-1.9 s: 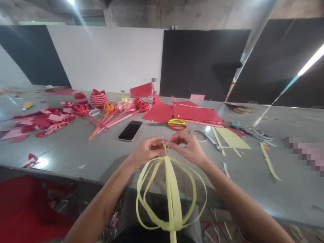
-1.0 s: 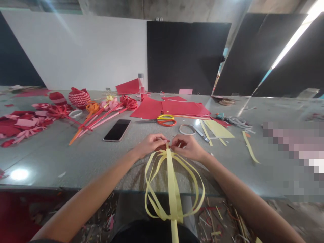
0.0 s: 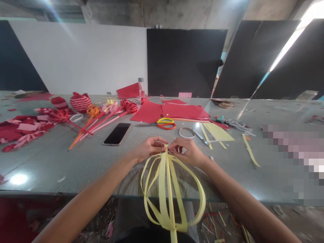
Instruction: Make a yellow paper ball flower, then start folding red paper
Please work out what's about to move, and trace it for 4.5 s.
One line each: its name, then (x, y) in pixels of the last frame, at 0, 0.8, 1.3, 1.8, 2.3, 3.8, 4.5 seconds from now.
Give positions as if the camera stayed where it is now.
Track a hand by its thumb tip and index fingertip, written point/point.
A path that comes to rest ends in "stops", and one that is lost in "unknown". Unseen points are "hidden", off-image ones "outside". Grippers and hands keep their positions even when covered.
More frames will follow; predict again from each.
left hand: (167, 150)/(166, 145) (165, 150)/(167, 147) (166, 150)/(167, 152) (165, 147)/(166, 145) (165, 148)/(166, 145) (165, 149)/(165, 148) (163, 146)/(163, 145)

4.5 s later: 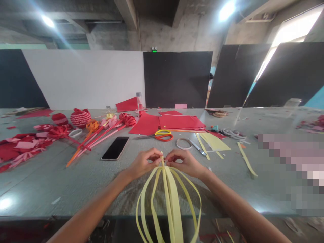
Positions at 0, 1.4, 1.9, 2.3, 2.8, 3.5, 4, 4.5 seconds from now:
right hand: (167, 165)/(166, 163) (170, 162)/(168, 161) (170, 159)/(169, 157) (169, 160)/(167, 161) (166, 161)/(165, 161) (168, 160)/(169, 161) (168, 159)/(167, 160) (168, 160)/(165, 162)

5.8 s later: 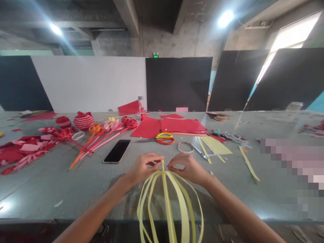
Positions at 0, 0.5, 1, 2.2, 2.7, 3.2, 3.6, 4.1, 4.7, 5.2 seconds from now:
yellow paper ball flower: (170, 207) (166, 206) (167, 207) (162, 206) (163, 206) (165, 205) (166, 204) (162, 204) (166, 204) (167, 205)
left hand: (159, 164)/(165, 160) (160, 166)/(164, 163) (160, 168)/(161, 167) (158, 165)/(159, 162) (158, 166)/(160, 163) (159, 165)/(160, 161) (159, 166)/(160, 165) (157, 165)/(159, 164) (159, 163)/(161, 161) (157, 163)/(159, 160)
right hand: (170, 168)/(168, 171) (170, 168)/(166, 169) (167, 169)/(166, 170) (183, 161)/(177, 157) (159, 167)/(165, 162) (163, 163)/(167, 161) (162, 163)/(165, 161) (164, 164)/(166, 160) (164, 164)/(168, 158) (164, 164)/(164, 164)

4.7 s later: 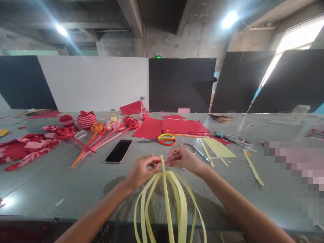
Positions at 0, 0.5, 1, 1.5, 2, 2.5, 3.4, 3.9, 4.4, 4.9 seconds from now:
right hand: (166, 166)/(170, 160) (166, 165)/(166, 166) (164, 165)/(167, 160) (167, 163)/(167, 160) (167, 165)/(170, 160) (170, 167)/(168, 164) (166, 165)/(164, 159) (168, 161)/(164, 164) (166, 164)/(165, 164) (166, 168)/(166, 168)

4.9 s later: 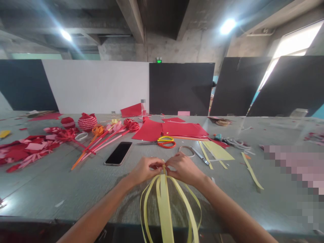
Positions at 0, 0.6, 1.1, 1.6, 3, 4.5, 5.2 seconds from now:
yellow paper ball flower: (168, 209) (161, 198) (145, 130) (152, 126) (171, 136) (169, 153) (163, 156)
left hand: (162, 170)/(166, 166) (155, 154)/(155, 150) (125, 139)/(129, 139) (145, 150)/(143, 149) (163, 162)/(156, 161) (166, 169)/(165, 168) (166, 174)/(164, 175)
right hand: (166, 170)/(166, 170) (171, 158)/(169, 163) (182, 152)/(180, 147) (170, 160)/(169, 154) (166, 163)/(165, 158) (168, 170)/(171, 167) (169, 174)/(171, 173)

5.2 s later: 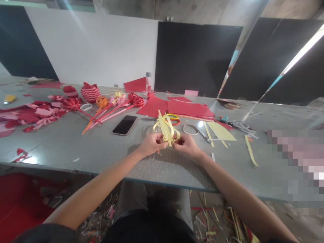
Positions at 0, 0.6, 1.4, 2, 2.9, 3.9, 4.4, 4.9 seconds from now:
yellow paper ball flower: (167, 129) (169, 127) (169, 128) (168, 127) (168, 127) (159, 111) (155, 129) (150, 121)
left hand: (168, 145)/(166, 145) (168, 143)/(168, 142) (168, 143)/(167, 142) (168, 143)/(166, 143) (167, 139)/(165, 141) (148, 123)/(144, 126) (127, 124)/(126, 131) (122, 116)/(116, 126)
right hand: (171, 146)/(173, 145) (171, 139)/(174, 142) (171, 138)/(175, 142) (171, 138)/(173, 142) (169, 140)/(174, 141) (183, 125)/(185, 121) (187, 128)/(184, 127) (191, 126)/(190, 126)

